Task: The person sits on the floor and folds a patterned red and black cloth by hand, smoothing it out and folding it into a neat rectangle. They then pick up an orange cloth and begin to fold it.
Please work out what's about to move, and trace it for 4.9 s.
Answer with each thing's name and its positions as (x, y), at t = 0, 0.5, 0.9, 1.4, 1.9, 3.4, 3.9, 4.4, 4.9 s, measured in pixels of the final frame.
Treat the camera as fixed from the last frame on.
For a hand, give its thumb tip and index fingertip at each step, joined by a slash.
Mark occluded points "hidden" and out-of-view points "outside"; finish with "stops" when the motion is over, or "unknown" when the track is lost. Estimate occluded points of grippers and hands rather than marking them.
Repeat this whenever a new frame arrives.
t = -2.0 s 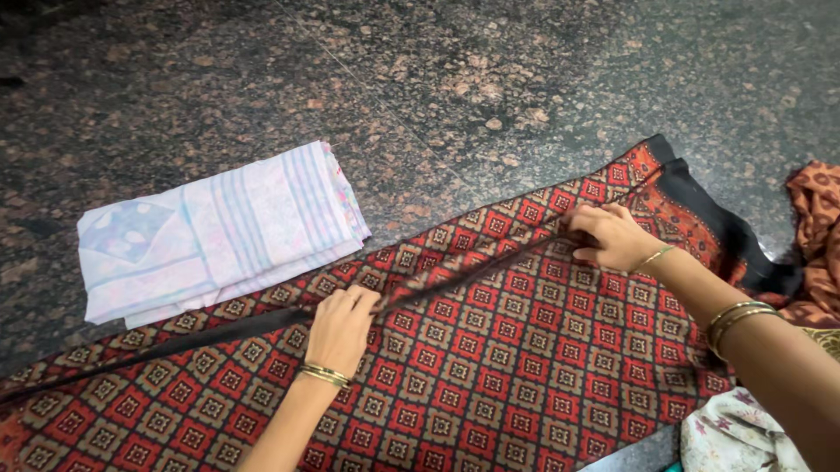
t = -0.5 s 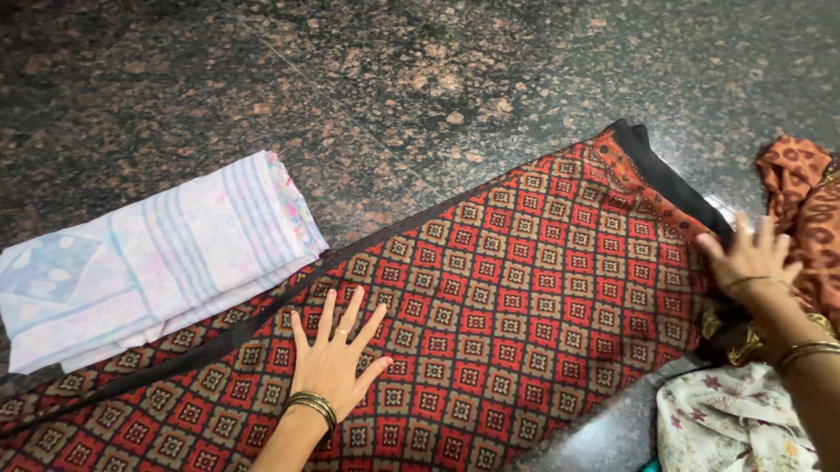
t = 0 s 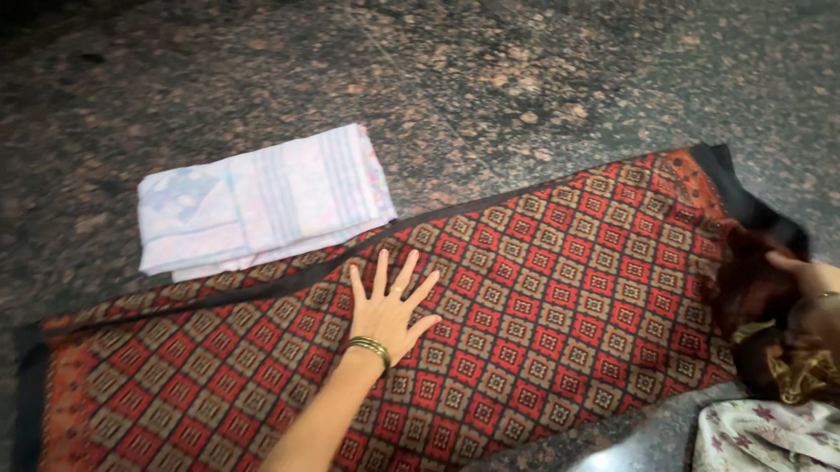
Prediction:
red and black patterned cloth: (394, 334) (420, 359) (316, 449) (307, 406) (226, 435) (298, 393) (336, 406) (387, 380) (398, 368)
left hand: (437, 318)/(434, 271) (282, 445)/(253, 402) outside/(211, 446) outside outside outside outside (346, 450)/(309, 358) outside/(388, 440)
right hand: (742, 258)/(764, 265) (612, 259)/(636, 252) (336, 420)/(357, 394) outside/(259, 448) (146, 465)/outside (440, 321)/(465, 308) (328, 436)/(333, 385) (370, 341)/(349, 343) (346, 346)/(384, 272)

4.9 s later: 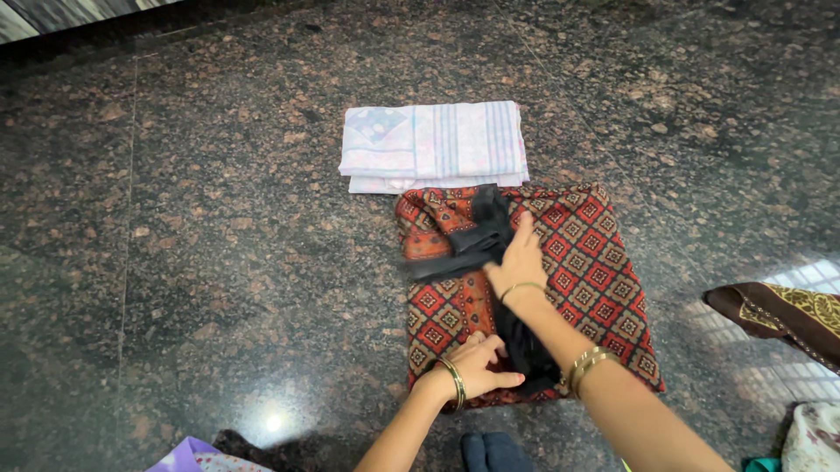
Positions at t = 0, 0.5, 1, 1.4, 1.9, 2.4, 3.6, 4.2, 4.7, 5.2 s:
red and black patterned cloth: (528, 291) (523, 290) (513, 277) (535, 283) (551, 380) stops
left hand: (519, 384)/(496, 353) (503, 400)/(504, 372) (500, 345)/(467, 282) (504, 357)/(483, 280) (618, 380)/(612, 316) outside outside (671, 453)/(670, 415) outside outside
right hand: (483, 268)/(530, 218) (443, 276)/(442, 242) (468, 289)/(474, 250) (498, 318)/(509, 279) outside unknown

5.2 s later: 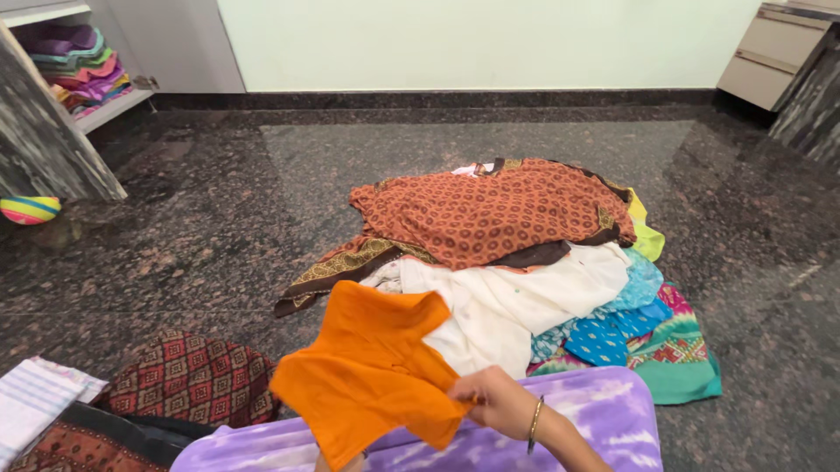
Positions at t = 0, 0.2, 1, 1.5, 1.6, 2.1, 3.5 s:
plain orange cloth: (371, 367) (356, 352) (440, 400) (430, 395) (428, 379) (409, 388) (446, 400)
left hand: (366, 332)/(378, 319) (363, 328)/(382, 306) (447, 403)/(446, 396) (419, 353)/(425, 350) (400, 330)/(403, 333) (444, 358)/(441, 315) (465, 353)/(462, 347)
right hand: (471, 412)/(446, 401) (467, 396)/(453, 380) (535, 337)/(475, 333) (502, 334)/(488, 342) (520, 313)/(511, 320) (468, 353)/(470, 329) (506, 331)/(500, 330)

